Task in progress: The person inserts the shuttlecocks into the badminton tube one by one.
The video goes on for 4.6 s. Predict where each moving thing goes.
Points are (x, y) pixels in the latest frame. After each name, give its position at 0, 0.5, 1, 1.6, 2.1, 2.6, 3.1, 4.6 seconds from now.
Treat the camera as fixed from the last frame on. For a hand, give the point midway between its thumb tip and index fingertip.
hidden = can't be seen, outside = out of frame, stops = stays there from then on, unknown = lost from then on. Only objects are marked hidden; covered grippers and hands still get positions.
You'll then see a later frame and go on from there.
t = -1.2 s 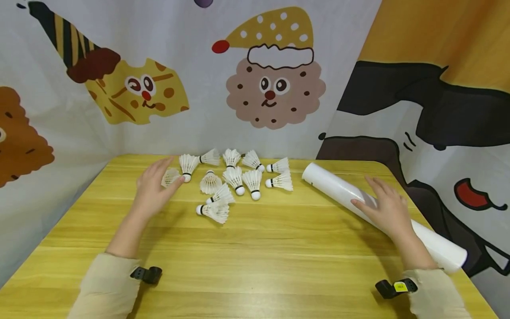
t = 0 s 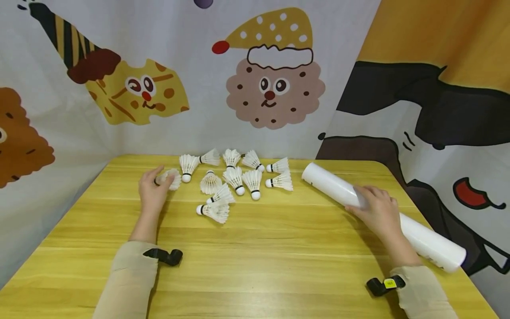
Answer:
white shuttlecock tube: (378, 213) (378, 213) (377, 213) (377, 212) (377, 210) (373, 207) (370, 205) (352, 206)
white feather shuttlecock: (169, 179) (170, 179) (170, 181) (169, 180) (173, 175) (183, 169) (197, 168) (240, 181)
left hand: (167, 171) (167, 174) (162, 175) (159, 174) (161, 170) (172, 163) (186, 159) (227, 170)

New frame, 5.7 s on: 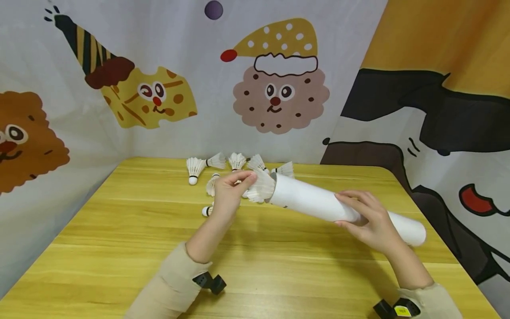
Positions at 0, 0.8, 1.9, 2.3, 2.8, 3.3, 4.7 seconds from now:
left hand: (257, 174) (272, 178) (274, 186) (272, 187) (271, 188) (264, 180) (216, 174)

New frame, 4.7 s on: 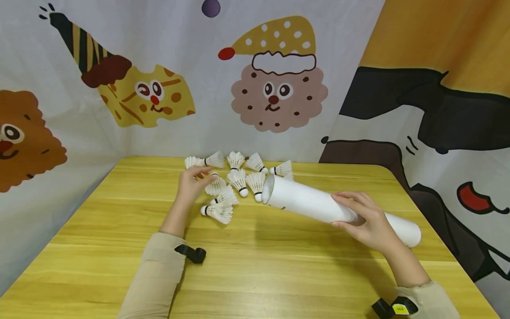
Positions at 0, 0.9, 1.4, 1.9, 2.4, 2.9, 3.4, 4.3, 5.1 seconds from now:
white feather shuttlecock: (215, 184) (213, 184) (210, 183) (211, 177) (217, 171) (228, 167) (238, 171) (256, 190) (261, 194)
left hand: (214, 173) (207, 179) (204, 178) (202, 171) (207, 164) (217, 160) (225, 163) (253, 180) (261, 186)

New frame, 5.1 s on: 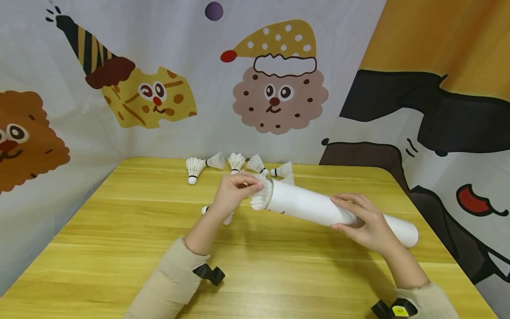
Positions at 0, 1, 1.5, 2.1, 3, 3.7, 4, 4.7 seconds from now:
left hand: (262, 186) (270, 196) (271, 191) (252, 175) (206, 158) (196, 155) (193, 157) (188, 162)

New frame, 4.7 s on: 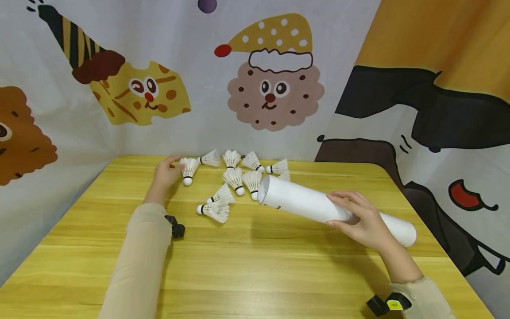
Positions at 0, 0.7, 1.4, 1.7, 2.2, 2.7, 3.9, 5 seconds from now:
white feather shuttlecock: (189, 169) (186, 174) (197, 168) (211, 166) (232, 171) (250, 181) (264, 191) hidden
left hand: (182, 160) (179, 167) (185, 165) (199, 164) (220, 169) (239, 183) (265, 198) (255, 192)

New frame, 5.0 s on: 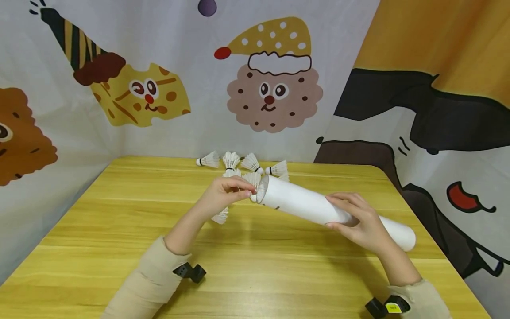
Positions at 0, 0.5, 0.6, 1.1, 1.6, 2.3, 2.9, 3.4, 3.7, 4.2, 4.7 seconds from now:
white feather shuttlecock: (221, 197) (221, 197) (221, 197) (221, 197) (221, 197) (216, 199) (212, 199) (216, 190) (224, 182) (237, 177) (251, 184)
white feather shuttlecock: (219, 215) (219, 215) (219, 215) (219, 215) (219, 215) (210, 219) (208, 222) (213, 212) stops
left hand: (254, 193) (239, 182) (237, 181) (230, 183) (228, 186) (221, 188) (215, 190) (213, 185) (216, 177) (229, 176) (242, 183)

